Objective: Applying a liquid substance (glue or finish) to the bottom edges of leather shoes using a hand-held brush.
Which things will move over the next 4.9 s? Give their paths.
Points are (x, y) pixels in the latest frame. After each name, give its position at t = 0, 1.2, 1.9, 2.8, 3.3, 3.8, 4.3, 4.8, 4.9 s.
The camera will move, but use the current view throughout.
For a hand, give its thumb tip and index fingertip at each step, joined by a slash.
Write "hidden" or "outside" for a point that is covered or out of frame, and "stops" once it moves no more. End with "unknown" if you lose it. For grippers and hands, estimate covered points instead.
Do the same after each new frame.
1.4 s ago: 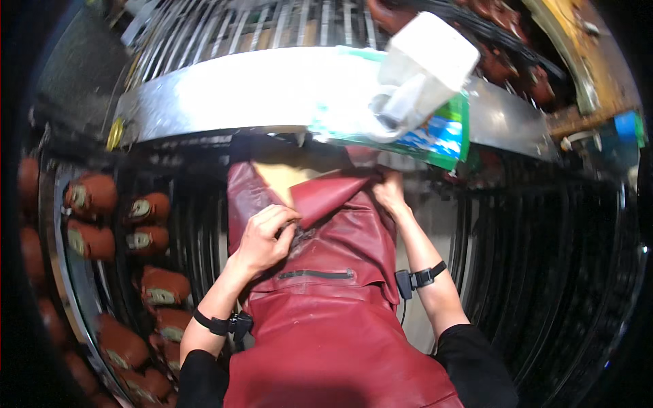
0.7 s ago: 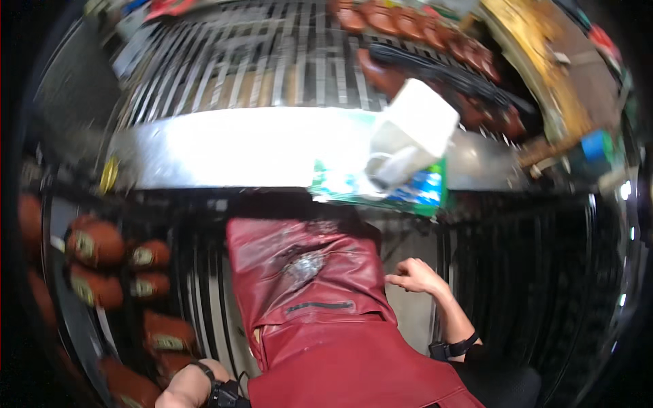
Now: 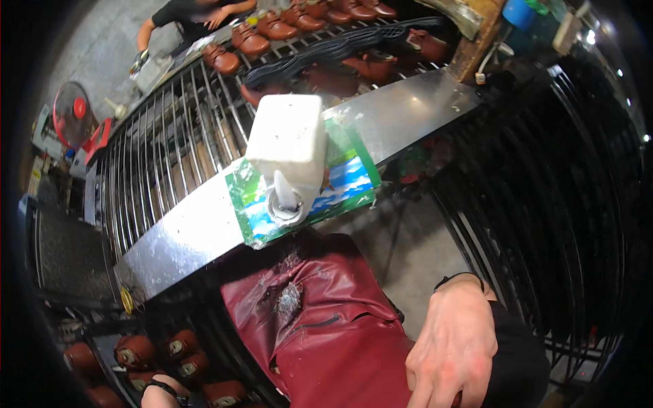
white-handled glue brush: (285, 193) (285, 193) (285, 193) (285, 193) (285, 193) (285, 193) (287, 200) (294, 196) (294, 205)
brown leather shoe: (182, 344) (182, 344) (182, 344) (182, 344) (182, 344) (182, 344) (182, 344) (197, 340) (215, 343)
right hand: (475, 393)/(461, 389) (417, 289)/(406, 281) (362, 266)/(368, 260) (377, 251)/(381, 253) (375, 244)/(375, 251) (390, 193)/(393, 192) (290, 196)/(294, 187) (292, 197)/(296, 190) (296, 205)/(297, 198)

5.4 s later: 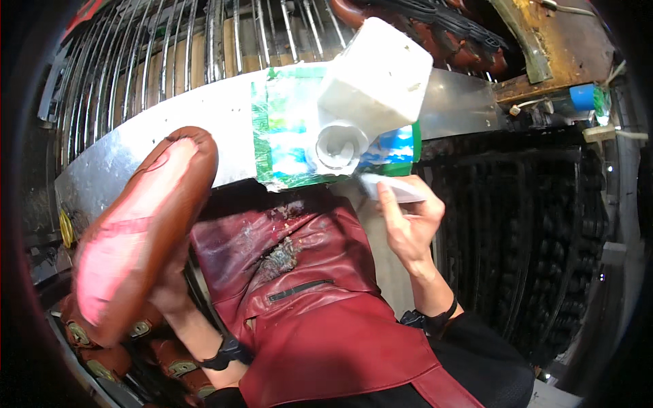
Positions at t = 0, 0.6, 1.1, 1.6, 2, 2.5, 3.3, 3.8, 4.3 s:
white-handled glue brush: (390, 189) (251, 193) (238, 137) (280, 301) (273, 253) (284, 252) (358, 160) (330, 181) (324, 281)
brown leather shoe: (143, 235) (211, 233) (208, 234) (214, 240) (220, 240) (208, 201) (235, 213) (249, 230) (225, 225)
left hand: (156, 246)/(128, 224) (210, 243)/(198, 239) (210, 239)/(201, 235) (208, 233)/(196, 224) (210, 226)/(194, 205) (203, 202)/(173, 153) (213, 248)/(199, 206) (220, 259)/(218, 212) (189, 226)/(198, 200)
right hand: (383, 185)/(384, 181) (253, 195)/(248, 189) (231, 143)/(233, 144) (283, 309)/(274, 292) (275, 252)/(270, 241) (292, 264)/(267, 240) (349, 153)/(348, 156) (336, 167)/(331, 176) (317, 291)/(312, 280)

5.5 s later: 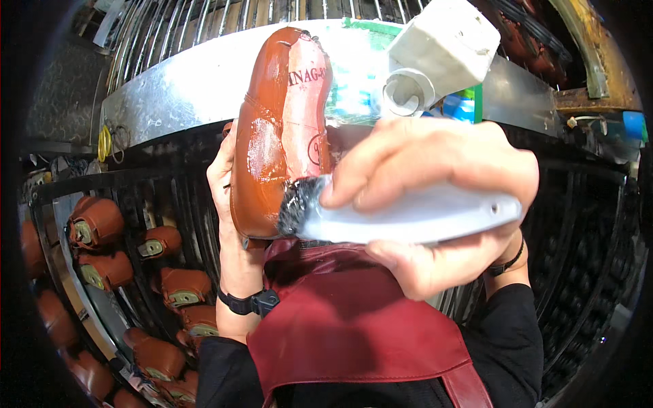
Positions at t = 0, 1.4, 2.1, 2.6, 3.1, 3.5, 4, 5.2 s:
white-handled glue brush: (398, 212) (415, 83) (415, 83) (415, 83) (427, 94) (430, 99) (440, 135) (317, 137)
brown leather shoe: (281, 138) (221, 118) (221, 88) (235, 4) outside stops
brown leather shoe: (159, 243) (159, 243) (159, 243) (159, 243) (159, 243) (166, 243) (203, 183) (251, 150)
left hand: (248, 138)/(257, 116) (204, 135)/(178, 122) (201, 94)/(178, 85) outside (189, 187)/(176, 190) (154, 253)/(153, 244) (188, 184)/(181, 162) (250, 152)/(242, 137)
right hand: (376, 238)/(370, 199) (251, 213)/(259, 142) (269, 207)/(282, 129) (411, 143)/(420, 121) (430, 78)/(458, 61) (418, 94)/(427, 93) (434, 133)/(438, 132) (312, 138)/(313, 133)

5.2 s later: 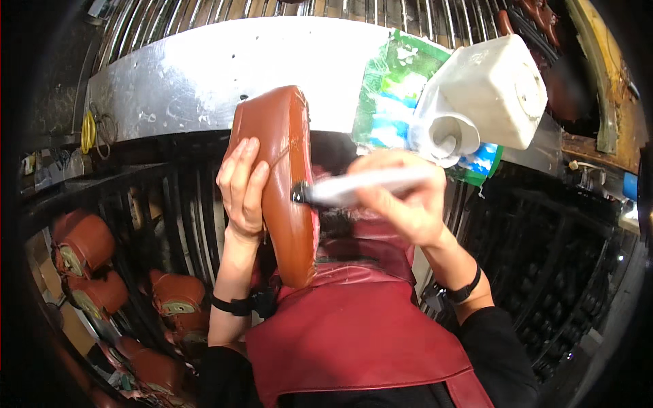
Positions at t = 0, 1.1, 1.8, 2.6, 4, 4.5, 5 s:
white-handled glue brush: (362, 185) (442, 217) (462, 160) (400, 254) (407, 150) (445, 141) (439, 163)
brown leather shoe: (278, 184) (288, 117) (296, 167) (313, 194) (299, 152) outside outside
left hand: (268, 174)/(263, 161) (278, 125)/(268, 65) (261, 204)/(252, 155) (260, 203)/(280, 158) (240, 144)/(260, 117) outside (108, 244)/(90, 250)
right hand: (360, 189)/(358, 179) (424, 231)/(433, 198) (462, 149)/(454, 152) (405, 262)/(401, 253) (432, 118)/(411, 125) (466, 133)/(447, 141) (469, 152)/(451, 138)

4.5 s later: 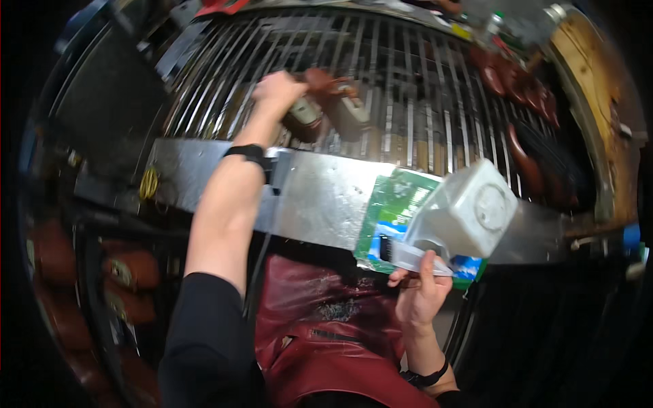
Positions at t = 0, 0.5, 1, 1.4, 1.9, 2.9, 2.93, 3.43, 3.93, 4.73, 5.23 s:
white-handled glue brush: (414, 258) (419, 268) (445, 283) (435, 266) (360, 277) (349, 362) (356, 348) (376, 346) (405, 251) (407, 287) (370, 334)
brown leather shoe: (300, 112) (313, 109) stops
brown leather shoe: (130, 266) (130, 266) (163, 277) (199, 282) (298, 280) (305, 282) (305, 281) (316, 272) (302, 180) (321, 288) (311, 271)
left hand: (303, 86)/(283, 85) (159, 276)/(141, 272) (142, 272)/(136, 263) (199, 308)/(196, 285) (297, 275)/(288, 271) (298, 268)/(296, 261) (298, 268)/(298, 259) (300, 253)/(304, 227) (292, 230)/(282, 172) (290, 303)/(303, 269) (280, 272)/(296, 249)
right hand: (431, 251)/(418, 257) (438, 264)/(427, 254) (451, 279)/(451, 272) (436, 259)/(430, 260) (367, 271)/(362, 270) (338, 364)/(336, 353) (346, 352)/(342, 341) (368, 355)/(367, 336) (401, 256)/(402, 246) (417, 283)/(408, 285) (364, 343)/(364, 335)

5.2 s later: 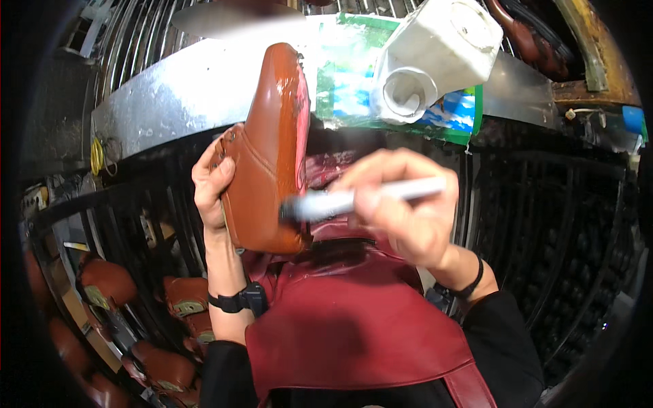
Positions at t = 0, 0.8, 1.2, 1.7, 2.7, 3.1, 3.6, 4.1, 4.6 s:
white-handled glue brush: (359, 200) (371, 101) (363, 100) (403, 88) (421, 112) (349, 129) (314, 81) (354, 225) (371, 200)
brown leather shoe: (270, 155) (260, 141) (208, 61) (217, 10) stops
brown leather shoe: (107, 283) (107, 283) (107, 283) (107, 283) (168, 233) (257, 154) (252, 157) (260, 164) (266, 138)
left hand: (225, 161)/(241, 129) (274, 167)/(265, 132) (171, 53)/(177, 45) (203, 1)/(165, 19) (163, 235)/(153, 217) (254, 170)/(243, 156) (251, 167)/(245, 152) (255, 152)/(245, 126) (258, 128)/(238, 77)
right hand: (354, 216)/(352, 205) (371, 120)/(340, 98) (379, 92)/(361, 102) (431, 79)/(412, 85) (418, 102)/(417, 103) (366, 112)/(354, 117) (312, 72)/(309, 85) (346, 241)/(336, 220) (363, 221)/(357, 187)

